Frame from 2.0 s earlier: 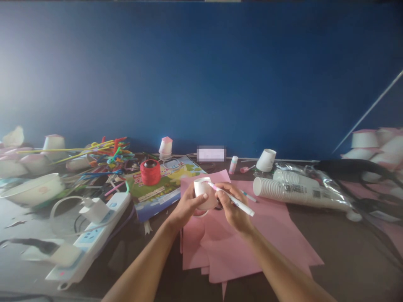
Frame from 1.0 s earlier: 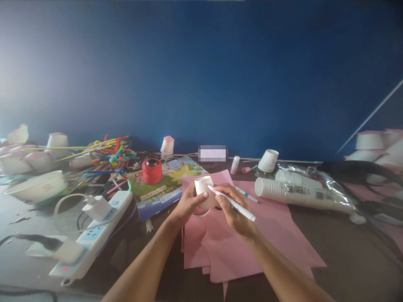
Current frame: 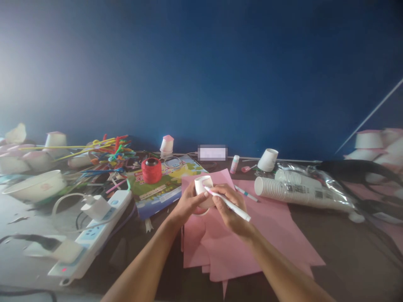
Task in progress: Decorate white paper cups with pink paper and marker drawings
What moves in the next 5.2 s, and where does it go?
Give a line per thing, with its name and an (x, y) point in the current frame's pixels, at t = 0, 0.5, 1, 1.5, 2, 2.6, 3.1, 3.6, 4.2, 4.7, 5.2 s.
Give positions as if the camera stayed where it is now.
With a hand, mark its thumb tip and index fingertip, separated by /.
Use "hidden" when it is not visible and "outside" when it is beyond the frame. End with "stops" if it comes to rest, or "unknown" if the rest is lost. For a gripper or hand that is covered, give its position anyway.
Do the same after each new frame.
white marker with pink tip: (229, 204) (234, 200) (235, 197) (232, 202) (230, 202) (233, 200) (237, 199) (235, 195) (231, 201) stops
right hand: (215, 198)/(210, 192) (220, 193)/(216, 190) (223, 189)/(219, 187) (218, 196)/(213, 191) (217, 197)/(212, 190) (220, 192)/(216, 188) (224, 190)/(221, 187) (225, 188)/(221, 183) (219, 195)/(215, 189) stops

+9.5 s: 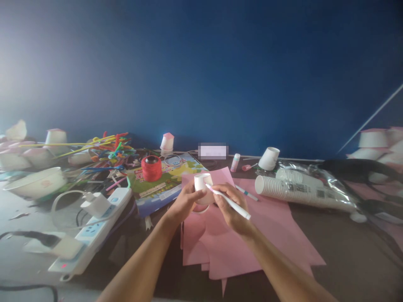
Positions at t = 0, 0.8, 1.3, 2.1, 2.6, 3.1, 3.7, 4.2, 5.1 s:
white marker with pink tip: (229, 201) (236, 196) (232, 198) (235, 195) (235, 197) (233, 195) (225, 209) (229, 204) (228, 201)
left hand: (208, 190)/(211, 180) (205, 190)/(210, 179) (207, 191)/(211, 179) (207, 191)/(211, 179) (207, 190)/(211, 181) (200, 183)/(211, 179) (208, 193)/(210, 183) (209, 192)/(211, 181) (215, 195)/(211, 180)
right hand: (217, 196)/(211, 191) (223, 188)/(219, 185) (220, 192)/(214, 188) (224, 188)/(220, 185) (224, 188)/(220, 186) (223, 189)/(219, 182) (213, 206)/(206, 195) (217, 200)/(212, 188) (216, 195)/(212, 186)

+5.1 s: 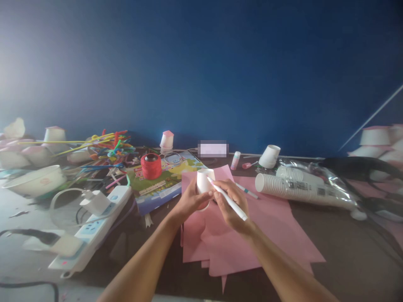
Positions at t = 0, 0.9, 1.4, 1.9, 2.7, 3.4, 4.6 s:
white marker with pink tip: (228, 199) (227, 198) (228, 198) (230, 196) (234, 192) (227, 200) (230, 196)
right hand: (217, 193)/(212, 184) (216, 194)/(211, 184) (217, 194)/(213, 184) (219, 190)/(215, 182) (223, 185)/(220, 179) (216, 195)/(211, 186) (220, 190)/(215, 183)

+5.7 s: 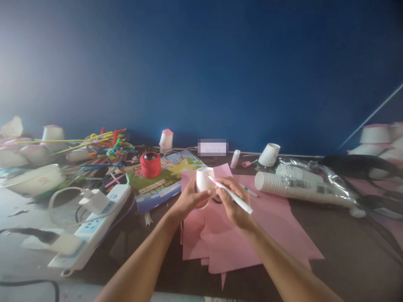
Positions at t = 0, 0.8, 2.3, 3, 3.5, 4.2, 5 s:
white paper cup: (205, 180) (205, 180) (201, 176) stops
left hand: (213, 191)/(211, 176) (213, 190)/(212, 176) (193, 175)/(206, 176) (191, 171)/(208, 174) (190, 171)/(206, 172) (191, 172)/(206, 173) (187, 171)/(197, 166)
right hand: (220, 189)/(216, 182) (222, 187)/(218, 182) (223, 190)/(214, 184) (217, 193)/(210, 187) (216, 194)/(209, 191) (219, 190)/(211, 186) (223, 185)/(217, 181)

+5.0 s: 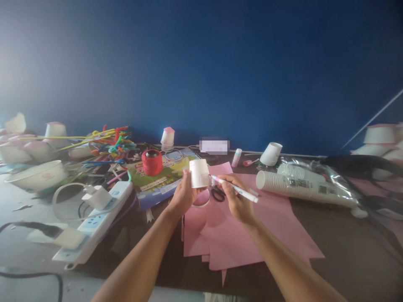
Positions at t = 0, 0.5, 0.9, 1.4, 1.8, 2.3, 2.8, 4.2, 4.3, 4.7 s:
white paper cup: (200, 174) (197, 172) (200, 174) (200, 174) (188, 167) (186, 167) (189, 168) stops
white marker with pink tip: (235, 188) (237, 190) (230, 196) (229, 197) (245, 182) (227, 187) (219, 188) (228, 190) (231, 190) (236, 188)
small marker cap: hidden (213, 181) (213, 181) (213, 181) (213, 181) (213, 181) hidden (209, 186) (210, 183) (201, 176)
left hand: (188, 168)/(199, 164) (185, 168)/(197, 164) (190, 169)/(204, 169) (190, 169)/(203, 168) (174, 165)/(191, 163) (171, 164)/(188, 162) (183, 167)/(189, 167) (214, 185)/(213, 187) (209, 181)/(209, 183) (198, 175)/(197, 175)
right hand: (224, 183)/(219, 179) (226, 183)/(220, 185) (218, 191)/(211, 188) (216, 192)/(210, 193) (235, 174)/(231, 166) (223, 183)/(215, 170) (219, 190)/(209, 178) (217, 185)/(216, 175) (219, 184)/(218, 173) (231, 180)/(221, 181)

